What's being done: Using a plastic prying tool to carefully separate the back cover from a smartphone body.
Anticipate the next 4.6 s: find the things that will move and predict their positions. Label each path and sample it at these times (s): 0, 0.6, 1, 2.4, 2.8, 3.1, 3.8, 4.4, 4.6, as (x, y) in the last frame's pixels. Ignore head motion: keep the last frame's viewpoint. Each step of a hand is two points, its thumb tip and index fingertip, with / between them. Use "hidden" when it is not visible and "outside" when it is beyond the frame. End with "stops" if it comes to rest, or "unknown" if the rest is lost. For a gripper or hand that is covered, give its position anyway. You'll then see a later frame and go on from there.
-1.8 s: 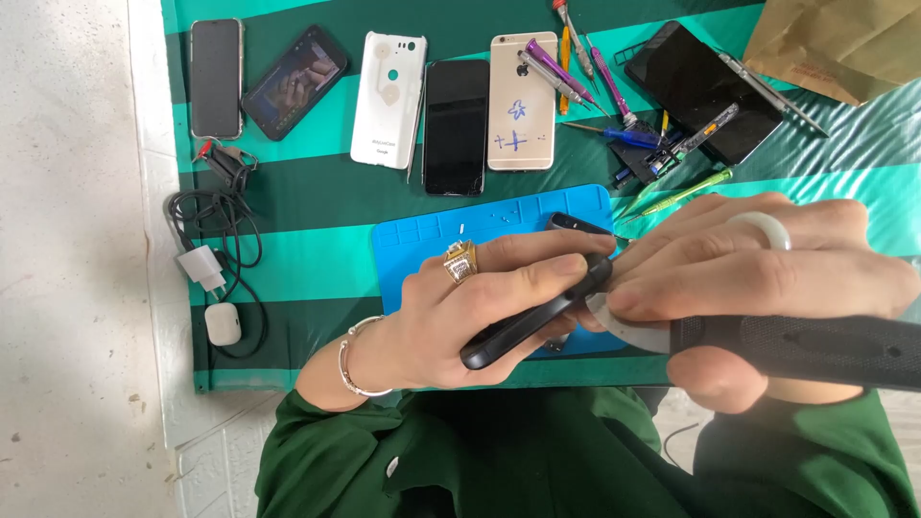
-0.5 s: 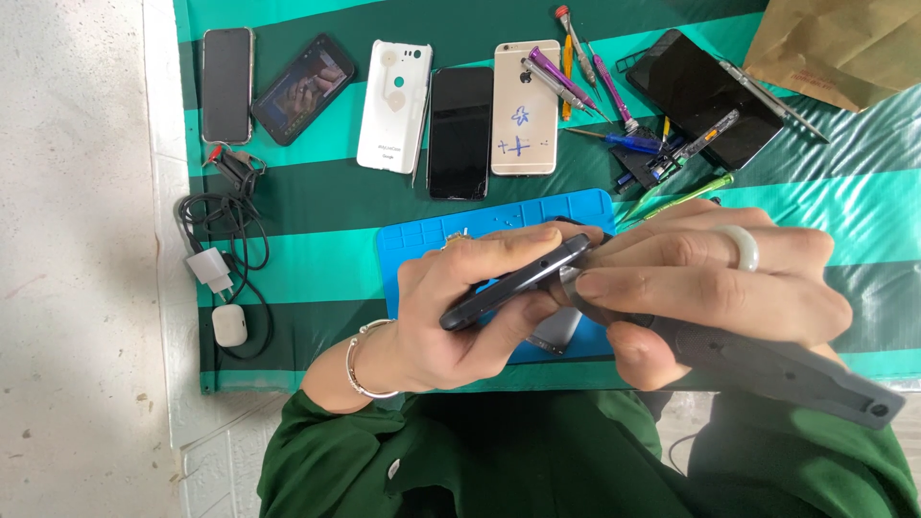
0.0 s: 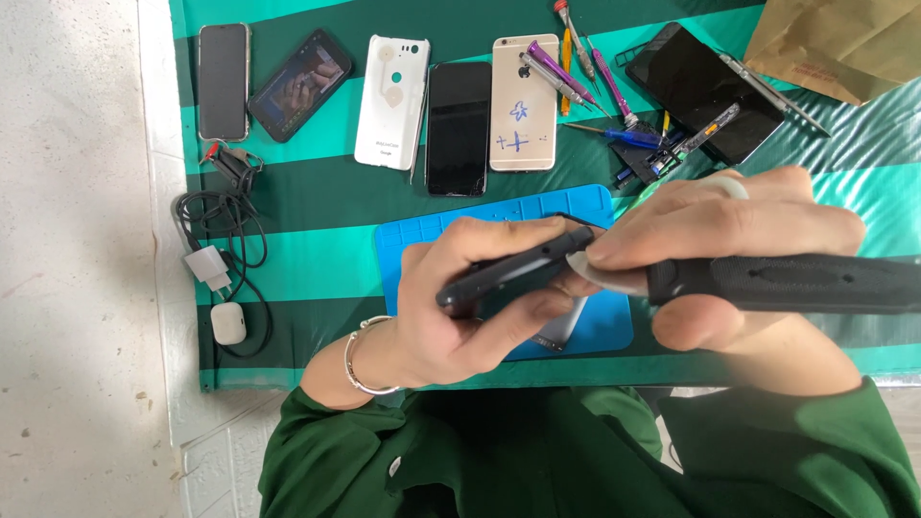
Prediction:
dark grey Nexus smartphone: (515, 273) (515, 293) (519, 304) (514, 307) (515, 297) (500, 294) (501, 293) (516, 299) (518, 298)
black-handled prying blade tool: (755, 282) (766, 266) (776, 281) (739, 299) (708, 269) (692, 264) (677, 349) (616, 401) (602, 407)
left hand: (564, 304)/(550, 232) (540, 287)/(554, 225) (545, 299)/(570, 248) (550, 293)/(575, 245) (550, 284)/(568, 248) (541, 286)/(555, 249) (542, 316)/(561, 274) (547, 320)/(577, 263) (546, 321)/(576, 264)
right hand: (679, 326)/(610, 245) (613, 280)/(609, 221) (635, 278)/(633, 235) (565, 270)/(588, 235) (546, 244)/(566, 221) (547, 236)/(563, 224) (541, 294)/(550, 267) (523, 313)/(549, 297) (526, 309)/(542, 299)

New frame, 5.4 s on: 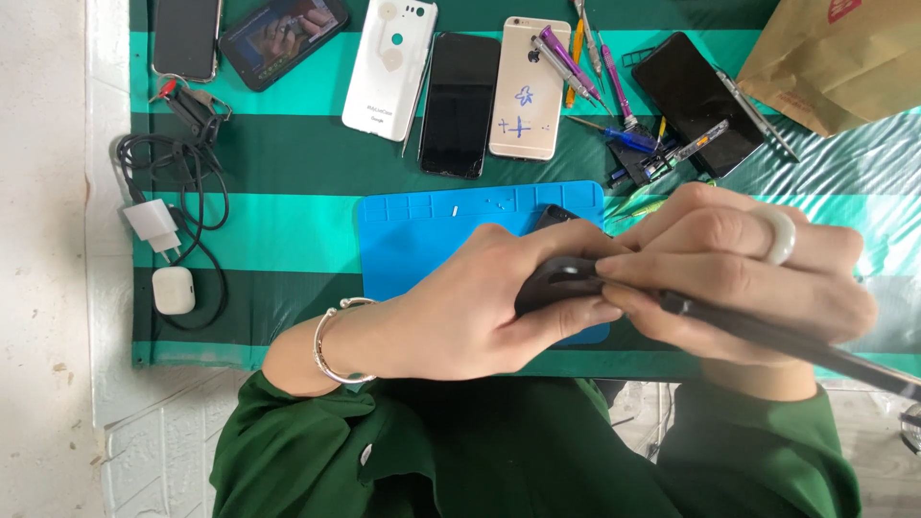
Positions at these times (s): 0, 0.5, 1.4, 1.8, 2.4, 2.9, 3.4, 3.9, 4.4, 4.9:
dark grey Nexus smartphone: (558, 285) (548, 284) (547, 330) (558, 344) (576, 337) (573, 334) (561, 350) (566, 349) (573, 348) (578, 361)
black-handled prying blade tool: (770, 337) (706, 365) (779, 293) (798, 321) (796, 346) (788, 352) (785, 336) (793, 340) (802, 436) (794, 488)
left hand: (608, 312)/(625, 269) (603, 294)/(609, 268) (589, 295)/(634, 243) (596, 321)/(641, 265) (606, 347)/(636, 290) (607, 349)/(639, 288) (594, 338)/(630, 285) (604, 333)/(639, 280) (611, 339)/(649, 279) (606, 368)/(642, 310)
right hand: (597, 287)/(619, 262) (577, 271)/(589, 255) (649, 279)/(655, 243) (651, 303)/(651, 270) (661, 339)/(668, 321) (658, 336)/(665, 320) (646, 330)/(649, 287) (646, 328)/(657, 292) (653, 326)/(660, 311) (677, 375)/(692, 357)

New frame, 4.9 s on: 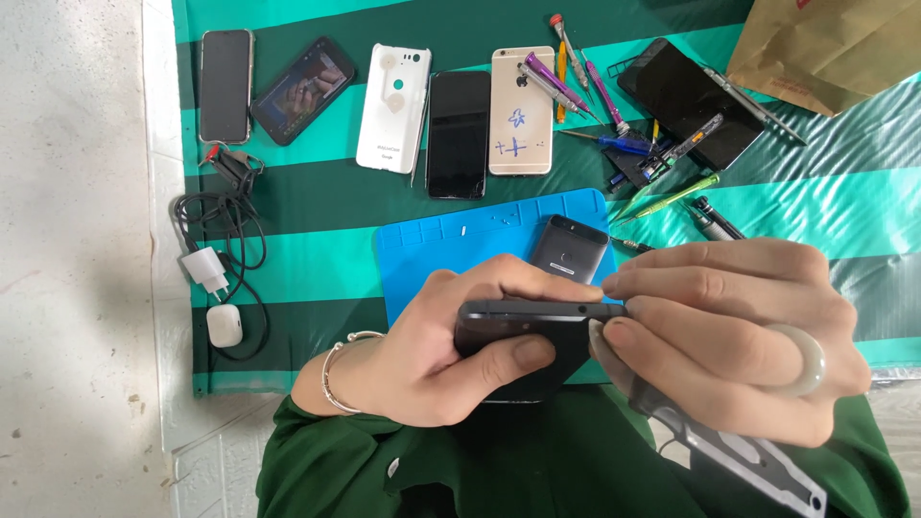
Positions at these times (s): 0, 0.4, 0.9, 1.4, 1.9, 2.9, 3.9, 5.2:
dark grey Nexus smartphone: (527, 342) (523, 339) (525, 334) (519, 342) (507, 344) (523, 315) (525, 324) (522, 316)
black-handled prying blade tool: (705, 435) (706, 433) (739, 421) (740, 333) (722, 351) (739, 396) (744, 298) (680, 404)
left hand: (550, 346)/(582, 293) (546, 346)/(579, 290) (549, 345)/(571, 290) (544, 325)/(572, 281) (533, 323)/(567, 271) (545, 336)/(566, 277) (547, 325)/(572, 275) (541, 333)/(563, 272)
right hand: (600, 343)/(616, 328) (588, 351)/(607, 334) (609, 330)/(613, 323) (617, 328)/(607, 293) (598, 293)/(611, 277) (614, 323)/(605, 294) (587, 306)/(598, 280) (579, 317)/(596, 306)

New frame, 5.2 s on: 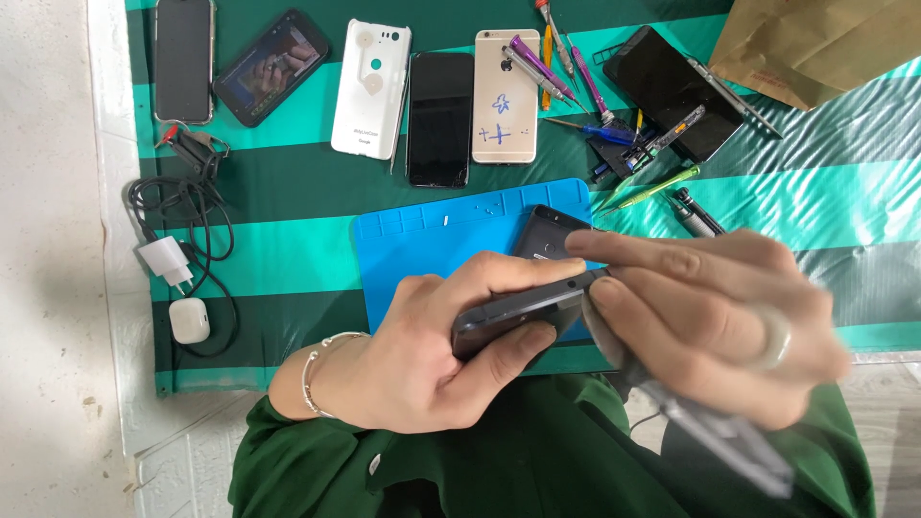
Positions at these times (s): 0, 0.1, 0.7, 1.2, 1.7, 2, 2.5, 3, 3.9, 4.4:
dark grey Nexus smartphone: (521, 317) (520, 311) (508, 323) (507, 321) (501, 319) (499, 318) (509, 308) (495, 341) (516, 286) (413, 144)
black-handled prying blade tool: (688, 409) (716, 404) (746, 276) (749, 265) (706, 357) (650, 368) (762, 366) (789, 103) (759, 202) (600, 202)
left hand: (541, 334)/(564, 271) (543, 331)/(561, 268) (547, 299)/(573, 252) (544, 288)/(571, 249) (538, 282)/(562, 229) (530, 286)/(555, 226) (529, 275)/(563, 228) (511, 318)/(555, 259) (529, 248)/(555, 196) (293, 66)/(346, 11)
right hand: (581, 318)/(599, 307) (587, 302)/(597, 289) (607, 270)/(603, 244) (599, 263)/(599, 237) (584, 263)/(577, 244) (580, 270)/(585, 247) (786, 308)/(661, 264) (638, 118)/(615, 96) (632, 193)/(603, 126) (507, 206)/(490, 146)

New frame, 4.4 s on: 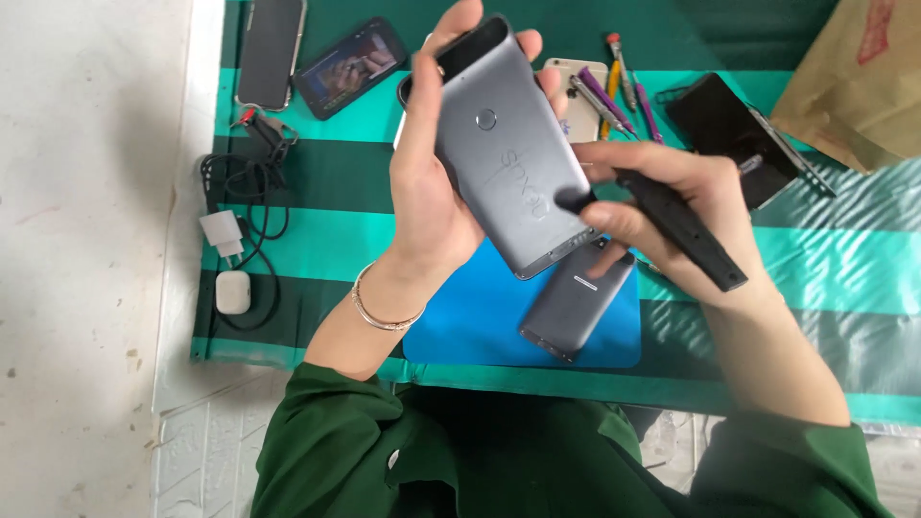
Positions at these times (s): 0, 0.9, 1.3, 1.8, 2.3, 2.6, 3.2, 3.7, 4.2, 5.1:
dark grey Nexus smartphone: (509, 147) (534, 120) (524, 144) (501, 143) (552, 134) (506, 134) (518, 163) (598, 129) (654, 160) (478, 94)
black-handled prying blade tool: (676, 224) (737, 194) (690, 227) (708, 258) (725, 266) (717, 238) (711, 232) (852, 201) (908, 192) outside
left hand: (426, 63)/(479, 21) (501, 112)/(441, 19) (537, 181)/outside (472, 113)/(430, 1) (489, 73)/(520, 22) (471, 125)/(409, 11) (460, 196)/(413, 45) (525, 121)/(525, 57) (567, 152)/(605, 117) (420, 101)/(453, 47)
right hand: (584, 217)/(572, 160) (660, 176)/(596, 140) (609, 248)/(590, 144) (617, 260)/(607, 165) (627, 253)/(642, 177) (639, 213)/(622, 178) (628, 191)/(616, 179) (754, 147)/(712, 137) (859, 129)/(776, 122) outside/(910, 113)

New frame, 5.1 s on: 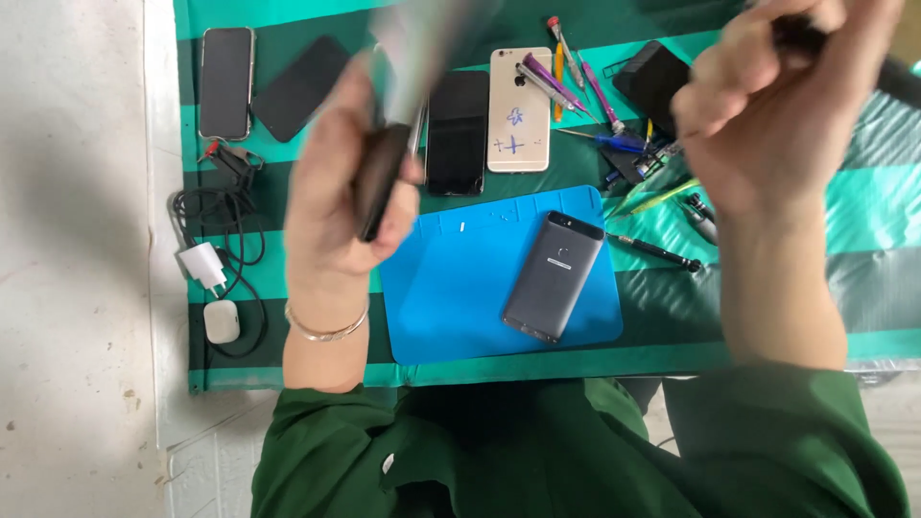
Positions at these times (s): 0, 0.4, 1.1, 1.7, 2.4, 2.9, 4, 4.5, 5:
dark grey Nexus smartphone: (403, 101) (389, 156) (453, 235) (466, 222) (455, 213) (455, 216) (464, 214) stops
black-handled prying blade tool: (849, 55) (677, 181) (610, 221) stops
left hand: (343, 115)/(373, 59) (412, 228)/(418, 173) (446, 233)/(450, 247) (462, 219)/(471, 214) (454, 212)/(459, 200) (453, 216)/(456, 215) (465, 212)/(469, 199) (465, 215)/(448, 236) (466, 219)/(448, 239)
right hand: outside/(799, 60) (606, 175)/(624, 140) (694, 146)/(708, 96) (717, 142)/(717, 117) (732, 191)/(744, 192) (727, 192)/(759, 198) (709, 169)/(719, 158) (656, 167)/(647, 140) (632, 170)/(656, 135)

